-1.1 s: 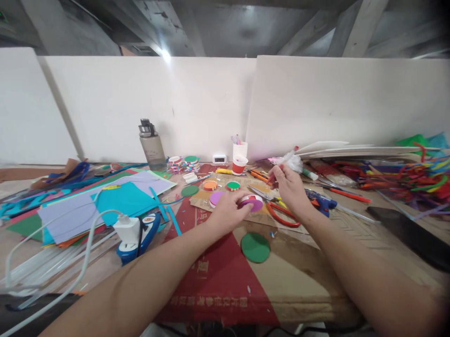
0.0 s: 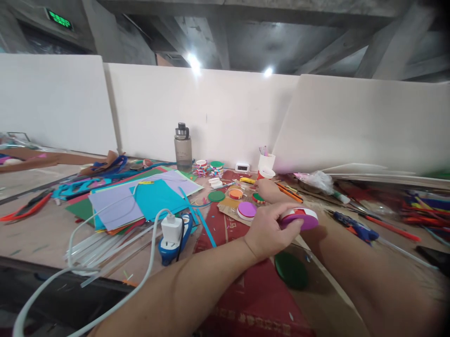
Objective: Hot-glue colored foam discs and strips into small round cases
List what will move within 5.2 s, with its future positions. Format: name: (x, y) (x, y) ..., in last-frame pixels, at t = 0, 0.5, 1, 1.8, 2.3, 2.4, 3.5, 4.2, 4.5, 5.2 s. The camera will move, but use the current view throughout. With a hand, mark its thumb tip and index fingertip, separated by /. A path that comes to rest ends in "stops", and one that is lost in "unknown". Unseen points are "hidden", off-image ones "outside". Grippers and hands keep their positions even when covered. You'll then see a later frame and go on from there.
round purple foam case with white and red rim: (299, 220) (297, 212) (289, 204) (282, 200) (281, 208) (281, 208) (283, 206) stops
teal patterned pen: hidden hidden hidden (289, 170) (338, 196) (344, 200) (343, 214) (339, 212) (339, 211) (342, 208)
left hand: (303, 223)/(307, 212) (298, 215)/(301, 203) (292, 207)/(293, 196) (286, 204)/(285, 194) (284, 211)/(283, 200) (286, 211)/(283, 201) (289, 210)/(290, 203) (286, 211)/(292, 203) (287, 212)/(293, 204) (291, 213)/(295, 206)
right hand: (253, 189)/(254, 189) (221, 195)/(221, 194) unknown

